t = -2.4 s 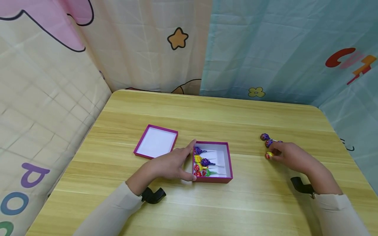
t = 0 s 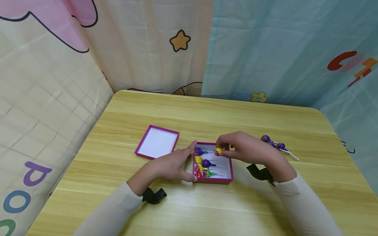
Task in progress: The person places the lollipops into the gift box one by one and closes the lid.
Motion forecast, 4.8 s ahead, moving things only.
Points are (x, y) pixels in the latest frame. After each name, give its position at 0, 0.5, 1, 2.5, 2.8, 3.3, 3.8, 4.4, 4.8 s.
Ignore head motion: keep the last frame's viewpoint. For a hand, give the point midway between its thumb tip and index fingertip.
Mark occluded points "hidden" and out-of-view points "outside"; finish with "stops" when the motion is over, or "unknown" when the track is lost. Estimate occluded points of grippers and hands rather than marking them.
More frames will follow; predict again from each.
yellow lollipop: (218, 151) (209, 154) stops
right hand: (217, 154) (209, 157) (206, 158) (205, 158) (205, 159) (213, 153) (241, 139) (268, 136) (277, 141)

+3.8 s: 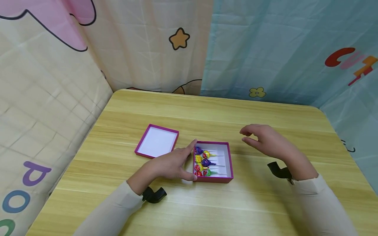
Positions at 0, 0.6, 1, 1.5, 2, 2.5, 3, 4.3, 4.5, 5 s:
purple lollipop: (281, 145) (281, 145) (281, 145) (281, 144) (282, 140) (273, 138) (256, 139) (211, 147) (207, 150) (203, 153)
right hand: (241, 138) (268, 135) (277, 141) (280, 145) (281, 141) (272, 139) (255, 142) (209, 152) (206, 154) (201, 158)

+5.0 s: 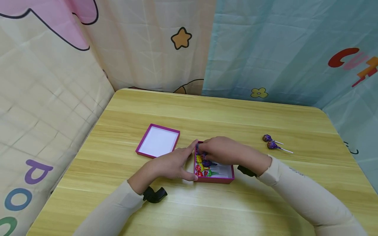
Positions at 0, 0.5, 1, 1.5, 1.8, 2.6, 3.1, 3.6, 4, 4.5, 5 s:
purple lollipop: (272, 145) (272, 145) (272, 145) (272, 145) (272, 145) (272, 145) (271, 146) (271, 147) (271, 147) (266, 147) (257, 148)
right hand: (201, 158) (200, 157) (203, 157) (208, 151) (232, 139) (269, 142) (272, 146) (271, 147) (271, 148) (266, 148) (256, 151)

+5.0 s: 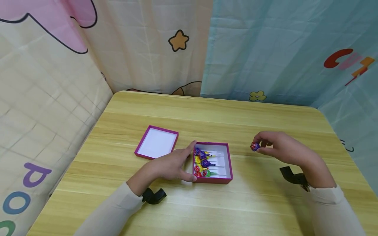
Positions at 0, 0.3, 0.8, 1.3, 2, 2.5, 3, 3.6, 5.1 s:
purple lollipop: (255, 147) (248, 149) (236, 153) (217, 159) (205, 162) (201, 162) stops
right hand: (254, 150) (247, 152) (234, 157) (215, 163) (203, 167) (200, 166) (198, 166) (200, 163) (263, 136)

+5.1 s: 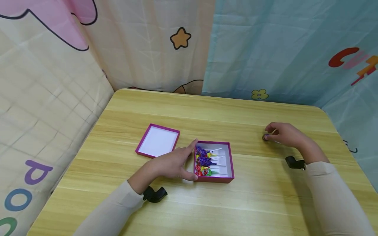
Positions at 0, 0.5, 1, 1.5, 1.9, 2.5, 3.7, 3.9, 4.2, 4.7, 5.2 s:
purple lollipop: (266, 137) (266, 137) (260, 137) (245, 139) (231, 146) (213, 160) (202, 168) stops
right hand: (264, 136) (264, 139) (258, 139) (243, 143) (228, 150) (210, 165) (201, 173) (201, 172) (201, 172) (201, 171) (215, 159)

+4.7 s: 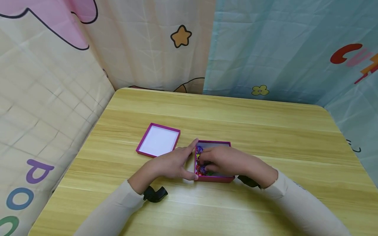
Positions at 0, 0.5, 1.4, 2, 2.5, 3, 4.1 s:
magenta gift box lid: (158, 141) (158, 141) (158, 141) (158, 141) (158, 141) (158, 142) (164, 127)
left hand: (197, 158) (197, 158) (193, 154) (164, 138) (140, 129) (140, 133) (146, 118)
right hand: (202, 171) (216, 159) (215, 147) (184, 137) (170, 139) (165, 149) (177, 126)

